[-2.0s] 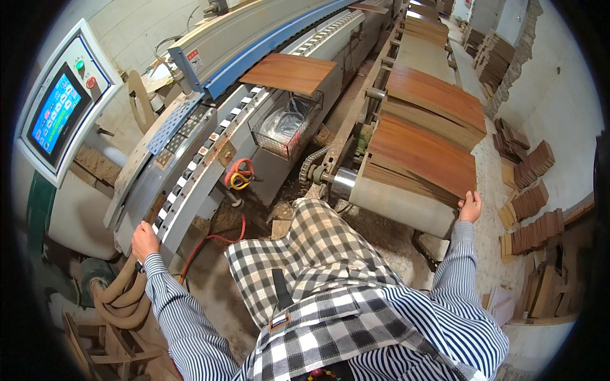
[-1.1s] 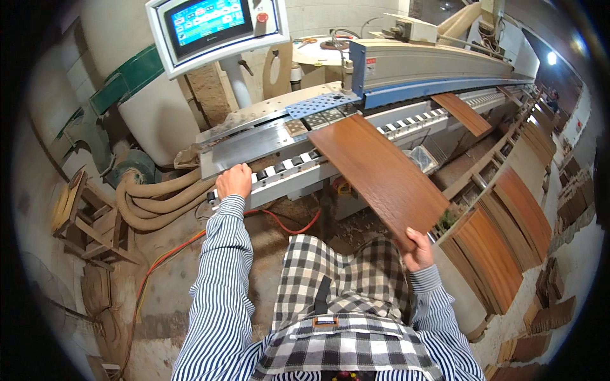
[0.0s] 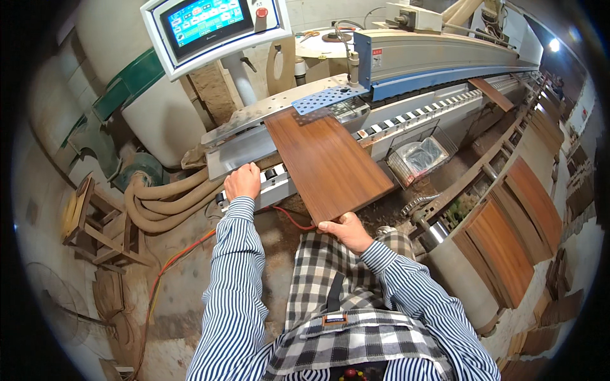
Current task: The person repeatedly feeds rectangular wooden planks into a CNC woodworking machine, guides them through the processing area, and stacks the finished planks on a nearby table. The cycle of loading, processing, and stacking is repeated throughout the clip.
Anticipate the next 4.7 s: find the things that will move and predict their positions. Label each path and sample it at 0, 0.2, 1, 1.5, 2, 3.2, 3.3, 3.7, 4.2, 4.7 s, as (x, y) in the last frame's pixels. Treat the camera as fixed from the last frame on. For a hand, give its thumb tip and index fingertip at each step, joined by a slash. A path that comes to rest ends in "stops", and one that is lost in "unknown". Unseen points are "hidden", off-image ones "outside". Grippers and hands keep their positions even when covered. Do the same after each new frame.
brown wooden plank: (327, 164) (344, 159) (403, 137) (478, 113) stops
brown wooden plank: (501, 250) (501, 250) (501, 250) (501, 250) (500, 250) (317, 166) (312, 165) (320, 164) (352, 154) (391, 141)
right hand: (322, 224)/(318, 219) (338, 214)/(333, 210) (407, 180)/(400, 194) (503, 284)/(510, 286) (500, 305)/(502, 301) (326, 227)/(316, 219) (315, 231)/(305, 225) (316, 228)/(311, 224) (349, 209)/(342, 207) (393, 187)/(386, 196)

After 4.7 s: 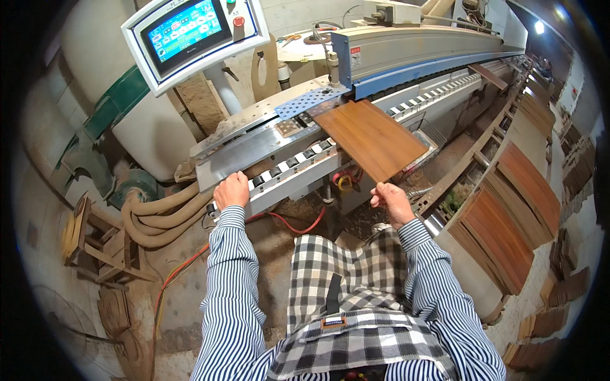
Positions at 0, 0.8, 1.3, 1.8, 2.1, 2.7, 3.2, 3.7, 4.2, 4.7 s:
brown wooden plank: (370, 138) (453, 110) (453, 110) (453, 110) (453, 110) (453, 110) (453, 110) (453, 110) (453, 110) hidden
brown wooden plank: (499, 235) (497, 236) (482, 233) (395, 177) (318, 169) (298, 168) (325, 157) (354, 144) (444, 109) (444, 109)
right hand: (380, 183)/(375, 193) (517, 283)/(520, 288) (484, 281)/(481, 277) (438, 235)/(437, 223) (357, 212)/(349, 205) (315, 224)/(309, 219) (341, 207)/(335, 208) (370, 189)/(366, 200) (460, 226)/(455, 223) (514, 286)/(517, 288)

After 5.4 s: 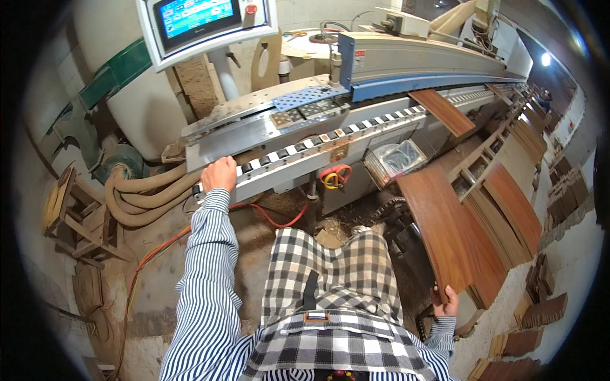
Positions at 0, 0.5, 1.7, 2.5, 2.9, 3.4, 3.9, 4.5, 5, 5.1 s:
brown wooden plank: (438, 227) (316, 162) (317, 151) (450, 125) stops
brown wooden plank: (486, 257) (486, 257) (486, 257) (486, 257) (473, 251) (460, 253) (397, 187) (289, 162) (295, 160) (300, 159)
right hand: (447, 287)/(444, 279) (350, 208)/(338, 206) (313, 209)/(307, 210) (420, 211)/(410, 208) (488, 297)/(490, 304) (461, 304)/(457, 303) (429, 254)/(425, 243) (290, 227)/(279, 221) (288, 222)/(282, 222) (294, 220)/(288, 220)

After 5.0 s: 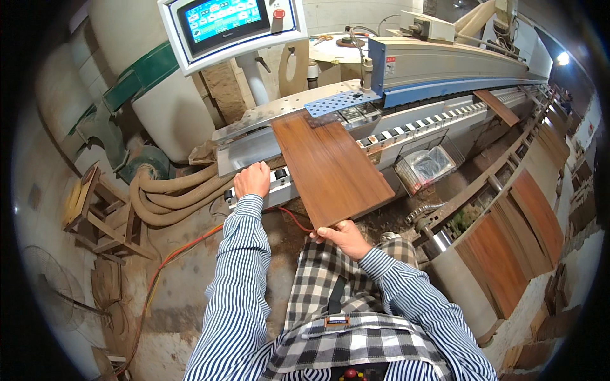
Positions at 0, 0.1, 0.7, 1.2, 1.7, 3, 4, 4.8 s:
brown wooden plank: (331, 168) (340, 167) (384, 157) (511, 106) stops
brown wooden plank: (497, 262) (497, 262) (497, 262) (497, 262) (495, 262) (359, 172) (351, 163) (405, 146)
right hand: (320, 229)/(314, 228) (326, 226)/(320, 226) (368, 206)/(361, 209) (428, 199)/(414, 205) (506, 309)/(509, 312) (381, 220)/(375, 212) (338, 220)/(332, 215) (401, 189)/(395, 196)

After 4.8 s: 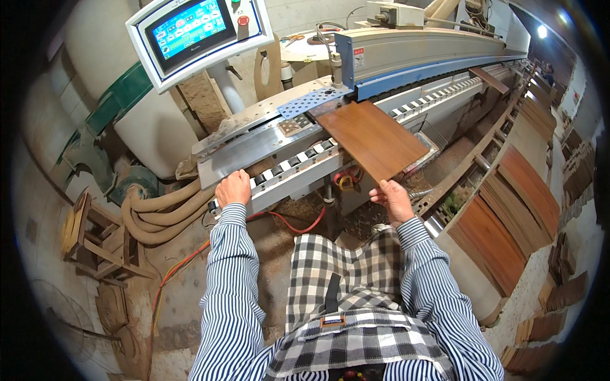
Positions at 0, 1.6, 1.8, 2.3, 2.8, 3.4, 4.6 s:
brown wooden plank: (371, 138) (452, 97) (452, 97) (452, 97) (452, 97) (452, 97) hidden
brown wooden plank: (491, 240) (442, 205) (380, 168) (299, 169) (307, 165) (342, 153) (487, 98)
right hand: (383, 180)/(377, 187) (459, 271)/(455, 264) (417, 225)/(414, 213) (310, 231)/(300, 221) (312, 227)/(307, 219) (348, 203)/(342, 201) (503, 289)/(508, 290)

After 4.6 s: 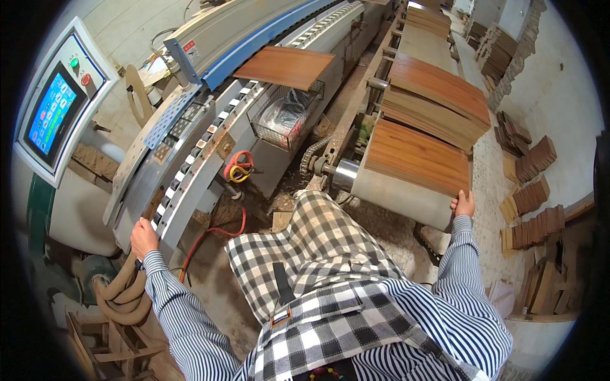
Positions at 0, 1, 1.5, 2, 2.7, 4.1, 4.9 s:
orange-brown wooden plank: (418, 156) (414, 156) (412, 157) (425, 178) (179, 187) (231, 114) (293, 48)
reddish-brown wooden plank: hidden hidden hidden (374, 173) (374, 173) (374, 173) (402, 163)
right hand: (462, 191)/(468, 189) (457, 191)/(460, 194) (449, 196)/(452, 203) (449, 223)/(446, 223) (284, 194)/(276, 189) (282, 145)/(278, 160) (436, 210)/(440, 206)

